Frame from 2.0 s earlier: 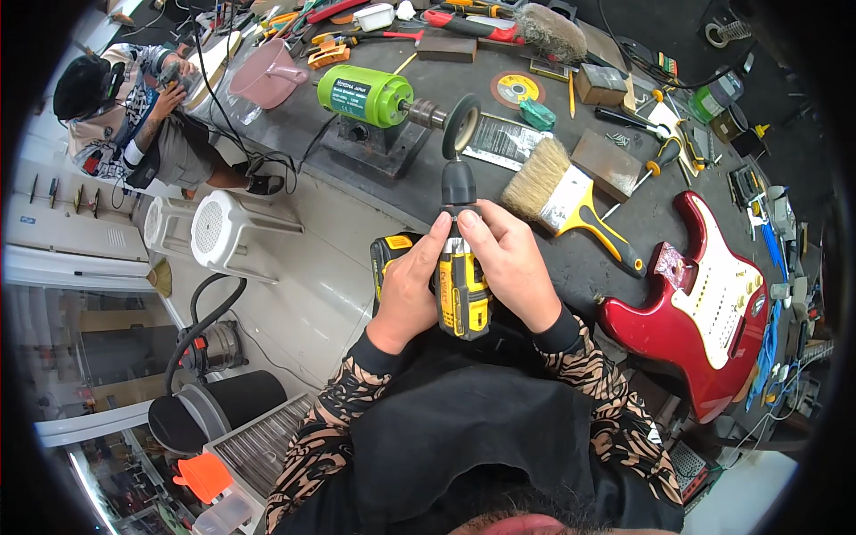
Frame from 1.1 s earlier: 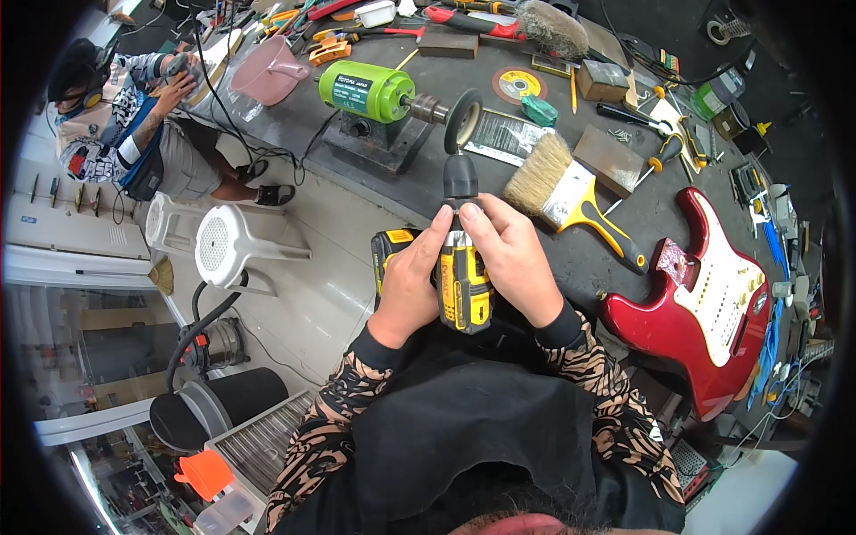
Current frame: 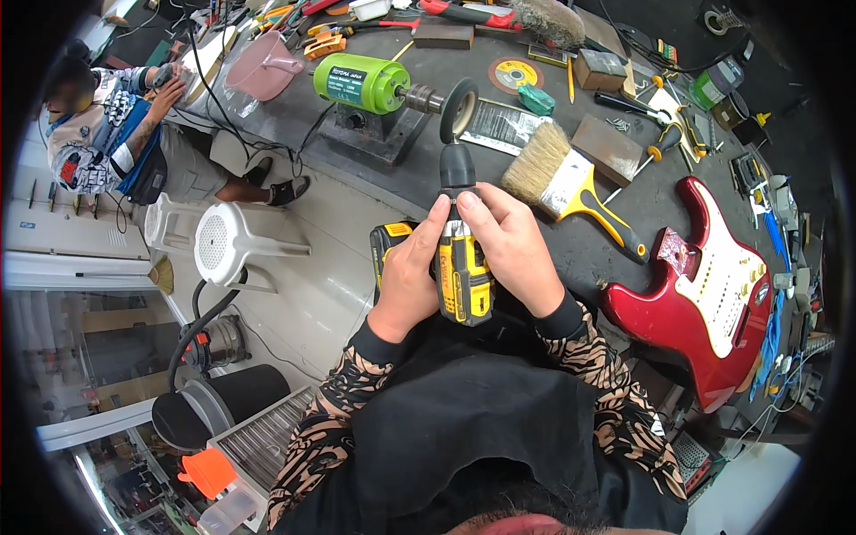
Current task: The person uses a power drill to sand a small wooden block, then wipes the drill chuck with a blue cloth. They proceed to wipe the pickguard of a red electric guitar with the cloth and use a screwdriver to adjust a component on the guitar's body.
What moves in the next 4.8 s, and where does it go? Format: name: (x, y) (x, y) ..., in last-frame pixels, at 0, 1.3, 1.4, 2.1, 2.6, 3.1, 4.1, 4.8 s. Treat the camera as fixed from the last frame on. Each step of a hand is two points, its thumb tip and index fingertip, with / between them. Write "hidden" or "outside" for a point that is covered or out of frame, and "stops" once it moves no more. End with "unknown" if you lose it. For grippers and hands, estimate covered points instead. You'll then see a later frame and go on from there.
right hand: (459, 196)/(458, 215) (455, 206)/(460, 226) stops

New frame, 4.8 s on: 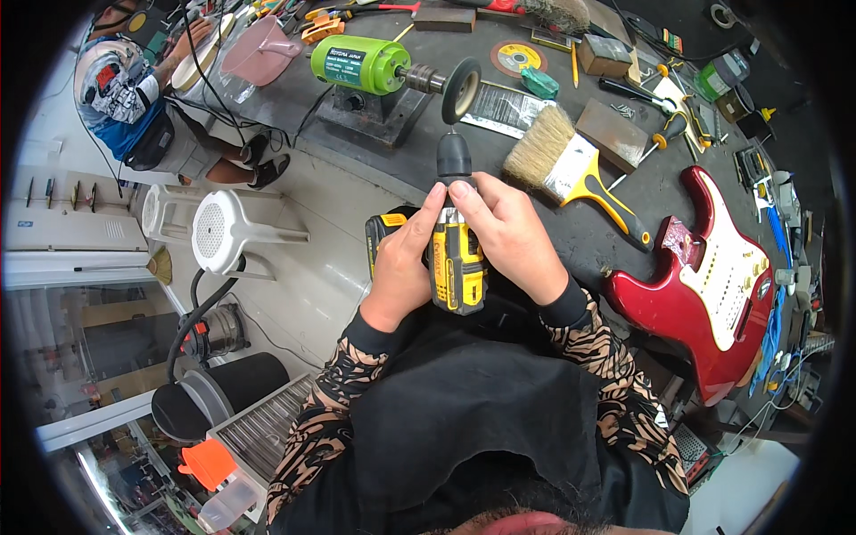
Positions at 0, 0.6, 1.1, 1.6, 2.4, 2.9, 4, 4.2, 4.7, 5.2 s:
yellow and black cordless drill: (453, 243) (453, 243) (454, 242) (454, 243) (431, 255) (324, 257) (283, 260) (280, 257) (384, 243) (450, 298)
blue cloth: (772, 340) (772, 340) (772, 340) (772, 340) (772, 340) (772, 340) (772, 340) (772, 340) (771, 334) (729, 381)
small metal screw: (453, 127) (453, 126) (454, 127) (454, 127) (443, 235) (246, 193) (214, 194) (272, 180) (493, 159) (588, 274)
left hand: (456, 245)/(435, 183) (458, 245)/(436, 180) (456, 245)/(435, 178) (457, 247)/(435, 179) (449, 283)/(417, 227) (272, 271)/(310, 231) (320, 250)/(244, 258) (244, 247)/(290, 220) (393, 286)/(426, 233) (436, 366)/(463, 226)
right hand: (454, 187)/(466, 211) (454, 184)/(466, 212) (453, 182)/(463, 209) (453, 185)/(461, 209) (455, 285)/(429, 228) (344, 140)/(342, 129) (333, 155)/(338, 143) (448, 256)/(450, 250) (778, 341)/(779, 342) (796, 349)/(783, 314)

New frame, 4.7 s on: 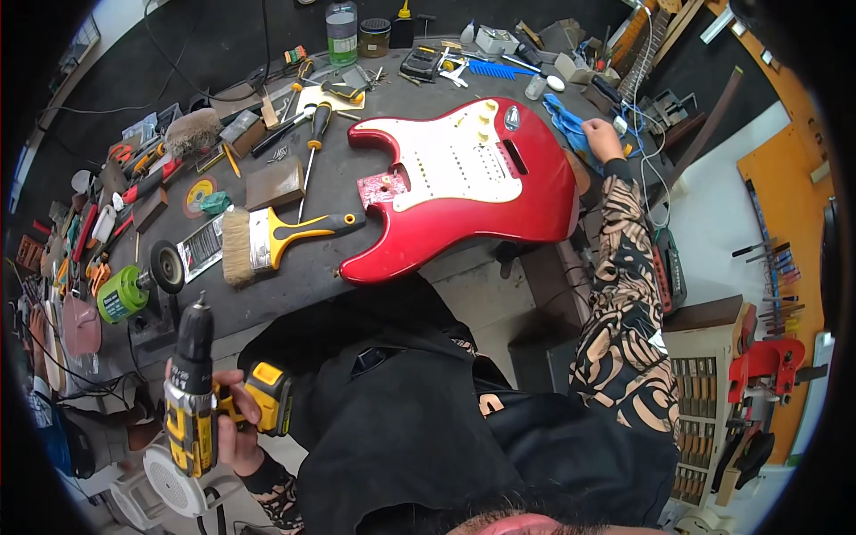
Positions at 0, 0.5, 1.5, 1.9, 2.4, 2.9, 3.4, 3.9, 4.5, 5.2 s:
yellow and black cordless drill: (198, 399) (244, 396) (245, 408) (246, 410) (241, 411) (242, 413) (222, 411) (222, 418) (227, 416) (187, 408)
blue cloth: (568, 128) (476, 220) (313, 330) (313, 330) (332, 344) (322, 348) (283, 382) (285, 396) (274, 388) (556, 106)
small metal screw: (202, 296) (304, 297) hidden hidden (299, 336) (299, 340) (240, 371) (246, 389) (223, 354) (201, 312)
left hand: (223, 418)/(216, 371) (269, 440)/(221, 349) (266, 435)/(234, 365) (271, 439)/(236, 372) (260, 444)/(234, 364) (261, 446)/(235, 366) (229, 438)/(231, 381) (231, 446)/(217, 378) (230, 444)/(220, 378) (209, 429)/(160, 369)
right hand: (580, 124)/(585, 123) (503, 118)/(463, 123) (287, 325)/(286, 322) (286, 322)/(289, 320) (286, 323)/(290, 328) (283, 337)/(286, 336) (253, 370)/(255, 369) (254, 386)/(256, 384) (255, 387)/(254, 382) (608, 79)/(601, 75)

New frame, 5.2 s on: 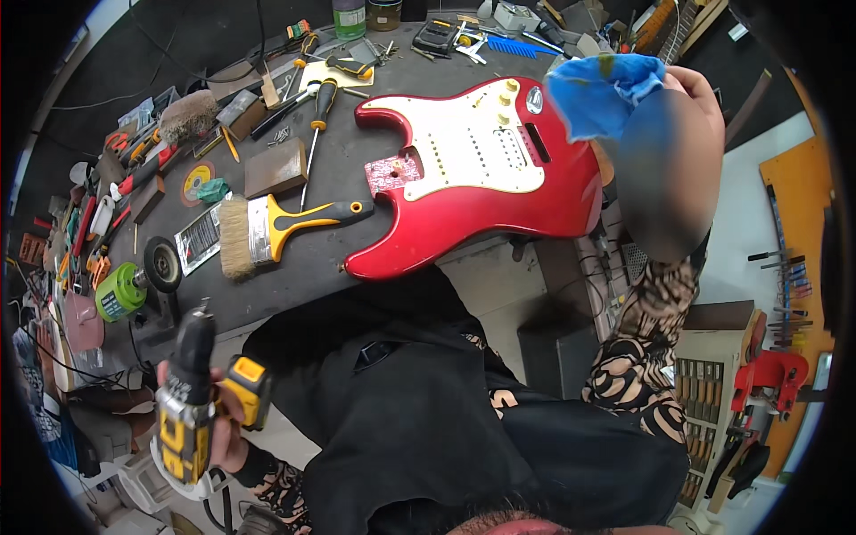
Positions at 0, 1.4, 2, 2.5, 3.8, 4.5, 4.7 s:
yellow and black cordless drill: (191, 401) (294, 382) (287, 378) (283, 371) (162, 191) (211, 154) (212, 158)
blue cloth: (602, 94) (595, 118) (595, 118) (595, 118) (595, 118) (599, 115) (623, 125)
small metal screw: (206, 302) hidden (289, 260) (263, 271) hidden hidden hidden
left hand: (213, 424)/(165, 361) (261, 379)/(275, 357) (302, 385)/(261, 341) (314, 381)/(241, 339) (166, 231)/(144, 117) (191, 166)/(219, 108) (188, 170)/(218, 114)
right hand: (663, 72)/(654, 66) (250, 268)/(235, 291) (244, 300)/(222, 299) (269, 267)/(247, 273) (445, 66)/(448, 64) (605, 139)/(610, 130) (646, 127)/(643, 127)

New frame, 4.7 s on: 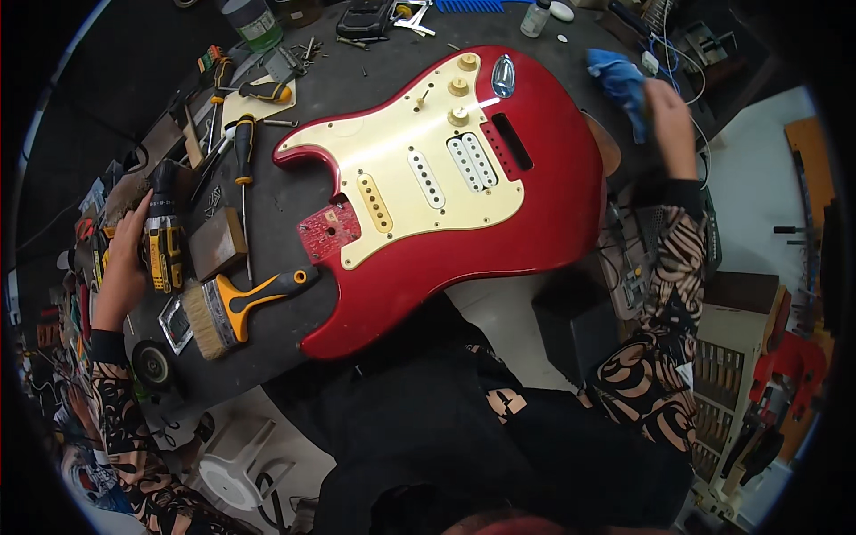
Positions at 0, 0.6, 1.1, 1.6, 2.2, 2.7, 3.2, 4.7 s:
blue cloth: (619, 83) (578, 176) (552, 162) (540, 160) (529, 161) (515, 149) (519, 140) (542, 148)
left hand: (144, 258)/(148, 196) (325, 287)/(367, 236) (424, 263)/(448, 221) (424, 262)/(448, 222) (427, 260)/(450, 222) stops
right hand: (648, 84)/(644, 82) (601, 199)/(593, 168) (517, 225)/(498, 196) (516, 221)/(497, 194) (499, 229)/(472, 196) (496, 219)/(470, 189) (523, 206)/(500, 189) (523, 210)/(512, 193)

